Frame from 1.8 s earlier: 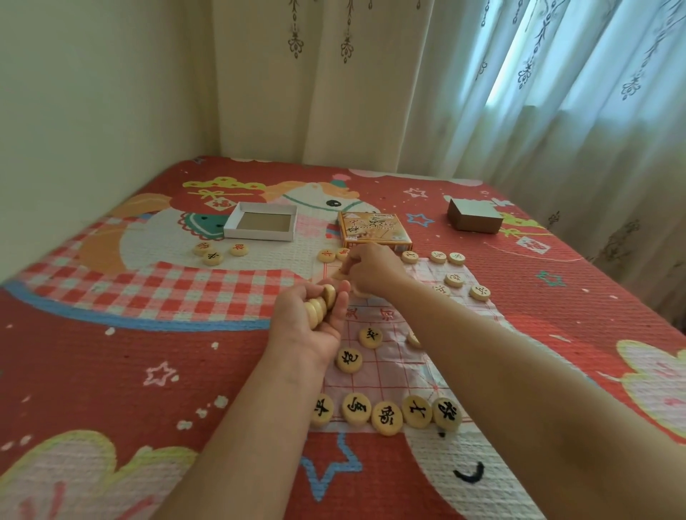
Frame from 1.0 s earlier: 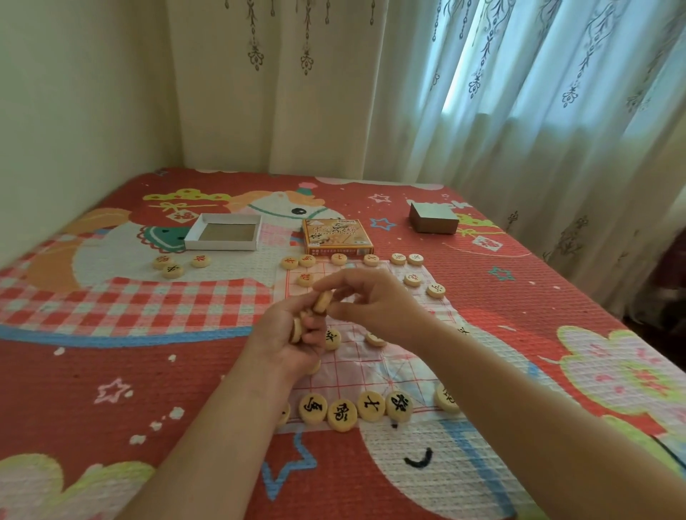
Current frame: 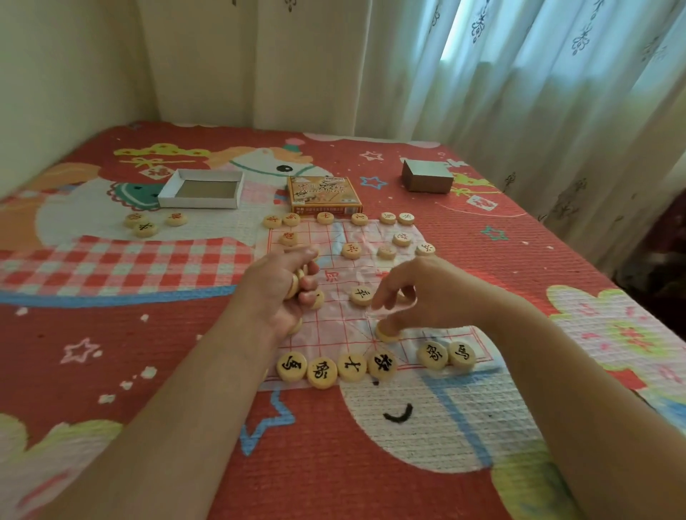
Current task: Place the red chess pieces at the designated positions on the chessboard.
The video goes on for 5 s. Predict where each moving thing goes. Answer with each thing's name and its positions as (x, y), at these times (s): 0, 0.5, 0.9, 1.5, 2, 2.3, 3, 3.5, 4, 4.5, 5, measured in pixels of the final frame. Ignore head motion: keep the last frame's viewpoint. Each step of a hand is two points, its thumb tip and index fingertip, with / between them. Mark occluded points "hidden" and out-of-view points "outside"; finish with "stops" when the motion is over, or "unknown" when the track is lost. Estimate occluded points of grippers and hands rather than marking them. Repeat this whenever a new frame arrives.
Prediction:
black advisor chess piece: (387, 332) (366, 281) (351, 263) (355, 261) (413, 344) (410, 358) stops
red soldier chess piece: hidden hidden hidden hidden (340, 286) (344, 285) (376, 297) (383, 289) (422, 257) (332, 232) (268, 251)
black soldier chess piece: hidden hidden hidden hidden (330, 293) (329, 294) (345, 312) (348, 312) (284, 272) (226, 265) (220, 266)
red elephant chess piece: hidden hidden hidden hidden (319, 295) (318, 296) (336, 316) (306, 297) (276, 278) (222, 270) (217, 272)
left hand: (319, 253)/(315, 252) (338, 263)/(338, 264) (353, 271)/(352, 272) (349, 254)/(353, 275) (349, 274)/(364, 282) (343, 283)/(368, 277) (379, 286)/(380, 292) (376, 276)/(385, 296) (286, 228)/(305, 235) (217, 245)/(230, 230) (216, 252)/(223, 237)
right hand: (378, 320)/(367, 308) (365, 294)/(357, 278) (359, 266)/(345, 251) (355, 272)/(345, 244) (400, 357)/(399, 330) (397, 375)/(393, 348) (374, 302)/(374, 287) (371, 316)/(383, 273) (415, 260)/(415, 248) (325, 234)/(327, 221) (263, 247)/(266, 241)

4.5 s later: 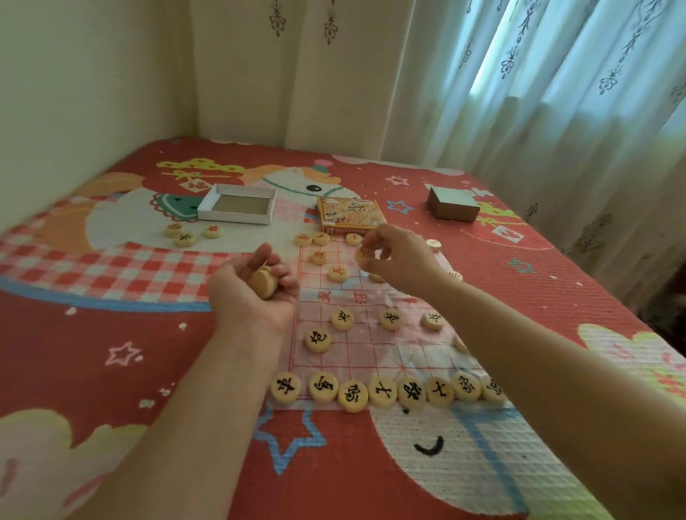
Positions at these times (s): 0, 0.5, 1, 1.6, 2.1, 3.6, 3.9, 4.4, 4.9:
red soldier chess piece: (364, 255) (300, 269) stops
black soldier chess piece: (267, 281) (263, 282) (320, 283) (387, 284) (386, 311) (295, 317) stops
red elephant chess piece: (260, 285) (255, 287) (301, 297) (356, 310) (362, 321) (288, 269) (333, 280) (368, 288) (363, 305)
left hand: (257, 260)/(272, 248) (257, 268)/(265, 253) (334, 270)/(346, 254) (372, 299)/(392, 296) (396, 301)/(392, 311) (291, 252)/(306, 242) (325, 254)/(354, 259) (362, 284)/(378, 284) (367, 290)/(358, 282)
right hand: (358, 257)/(360, 244) (295, 265)/(298, 259) (319, 281)/(310, 260) (391, 275)/(386, 276) (386, 325)/(378, 291) (332, 276)/(327, 283) (351, 290)/(351, 279) (377, 274)/(366, 280) (363, 308)/(353, 286)

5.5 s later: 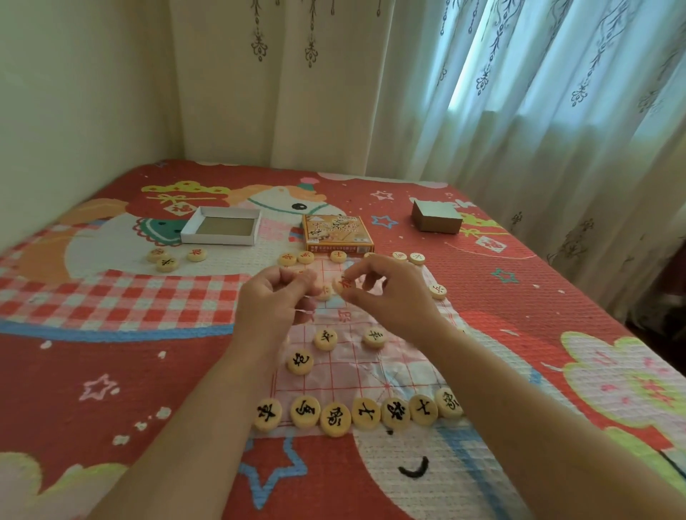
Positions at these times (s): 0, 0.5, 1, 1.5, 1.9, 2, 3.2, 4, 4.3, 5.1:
red elephant chess piece: (345, 284) (322, 250) stops
red elephant chess piece: (196, 254) (196, 254) (196, 254) (196, 254) (193, 242) (188, 244) (292, 283) (318, 291) (317, 295) (389, 249)
black chariot chess piece: (166, 264) (166, 264) (166, 264) (166, 264) (166, 264) (166, 261) hidden (284, 330) (290, 312) (302, 270)
left hand: (314, 269)/(313, 281) (238, 252)/(236, 266) (227, 251)/(227, 267) (167, 255)/(151, 233) (154, 261)/(154, 224) (152, 257)/(168, 229) (275, 254)/(317, 262) (311, 280)/(315, 292) (311, 281)/(306, 298) (316, 256)/(323, 247)
right hand: (338, 288)/(344, 280) (324, 247)/(324, 252) (339, 243)/(324, 246) (214, 249)/(206, 236) (186, 245)/(185, 243) (169, 244)/(169, 241) (276, 301)/(280, 271) (301, 309)/(305, 274) (302, 303)/(308, 274) (382, 244)/(380, 242)

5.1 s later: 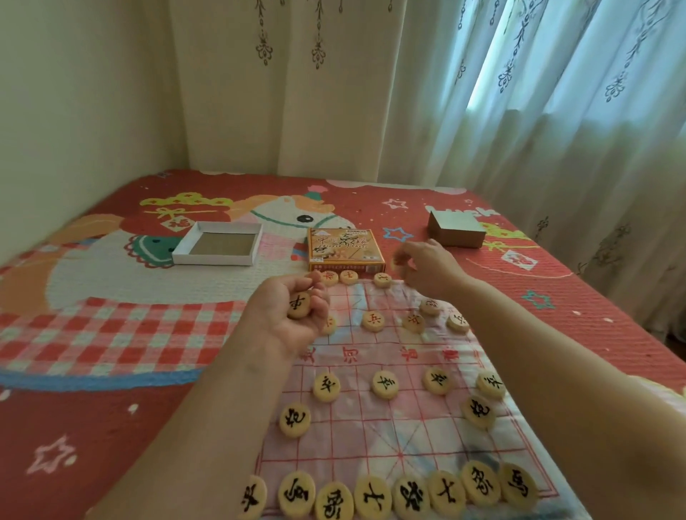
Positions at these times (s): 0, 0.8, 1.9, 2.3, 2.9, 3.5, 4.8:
red general chess piece: hidden (322, 308) (347, 313) (364, 290) (358, 283) (365, 267) (365, 278)
black chariot chess piece: (299, 305) (309, 312) (326, 316) (332, 324) (309, 317) (287, 310) (280, 308)
left hand: (317, 286)/(324, 277) (323, 293)/(338, 284) (340, 281)/(375, 289) (355, 287)/(367, 293) (354, 275)/(353, 288) (290, 270)/(304, 275) (286, 274)/(299, 273)
right hand: (396, 264)/(392, 262) (417, 269)/(386, 253) (355, 321)/(333, 293) (366, 288)/(360, 276) (347, 289)/(347, 274) (369, 269)/(359, 259) (361, 277)/(360, 269)

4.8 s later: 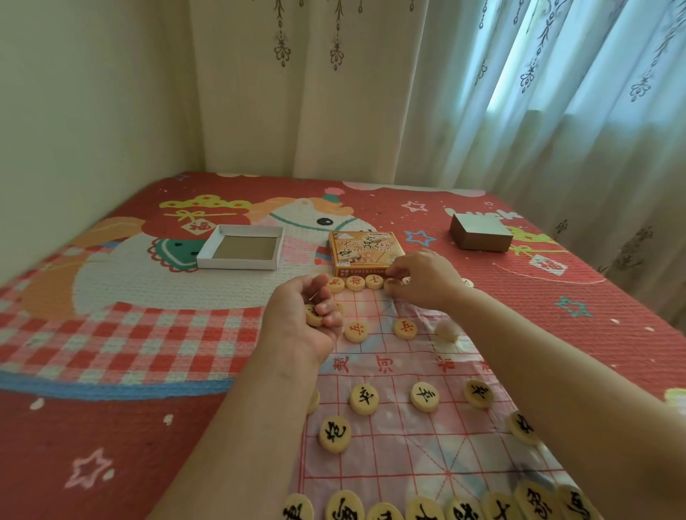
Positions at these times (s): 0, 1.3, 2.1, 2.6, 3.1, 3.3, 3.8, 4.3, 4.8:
black chariot chess piece: (315, 315) (333, 318) (426, 387) (453, 377) (457, 390) (472, 399) (640, 448) (617, 507) (621, 511)
left hand: (317, 279)/(333, 279) (340, 287)/(353, 287) (420, 348)/(461, 360) (442, 366)/(459, 373) (445, 393)/(449, 375) (460, 400)/(462, 386) (440, 382)/(445, 379) (431, 380)/(434, 377) (429, 382)/(434, 380)
right hand: (388, 282)/(386, 273) (389, 283)/(378, 270) (437, 385)/(418, 379) (463, 366)/(451, 373) (465, 401)/(449, 362) (463, 425)/(454, 371) (637, 469)/(612, 424) outside/(602, 484) (630, 502)/(604, 468)

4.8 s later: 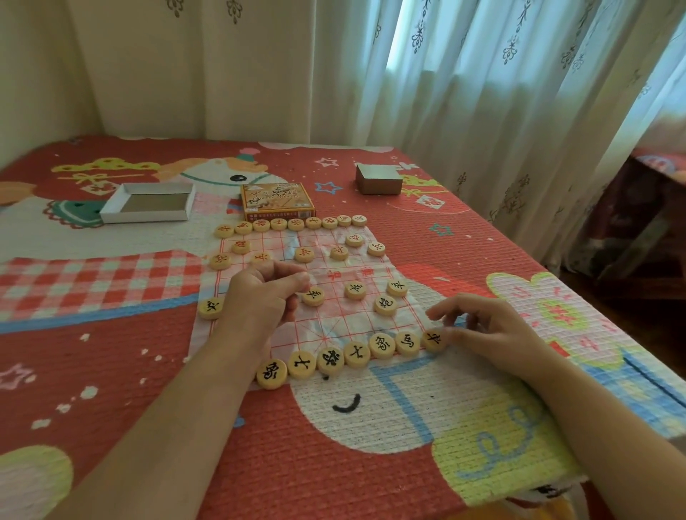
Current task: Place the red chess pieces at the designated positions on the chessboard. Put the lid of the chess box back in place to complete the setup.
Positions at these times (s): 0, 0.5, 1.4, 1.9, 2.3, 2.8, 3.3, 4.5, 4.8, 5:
orange printed chess box lid: (277, 201) (277, 201) (279, 198) (262, 171) (162, 162) (142, 184) (146, 191) (277, 195) (287, 196) (286, 195)
left hand: (308, 277)/(308, 273) (283, 241)/(283, 236) (266, 190)/(250, 192) (257, 195)/(239, 166) (148, 182)/(136, 153) (127, 204)/(115, 176) (133, 208)/(120, 182) (265, 206)/(259, 200) (273, 205)/(267, 199) (271, 194)/(259, 185)
right hand: (436, 330)/(426, 315) (370, 244)/(361, 239) (295, 208)/(299, 188) (281, 194)/(282, 165) (186, 180)/(189, 157) (164, 202)/(170, 179) (171, 207)/(174, 186) (303, 213)/(302, 197) (311, 210)/(311, 195) (309, 207)/(314, 183)

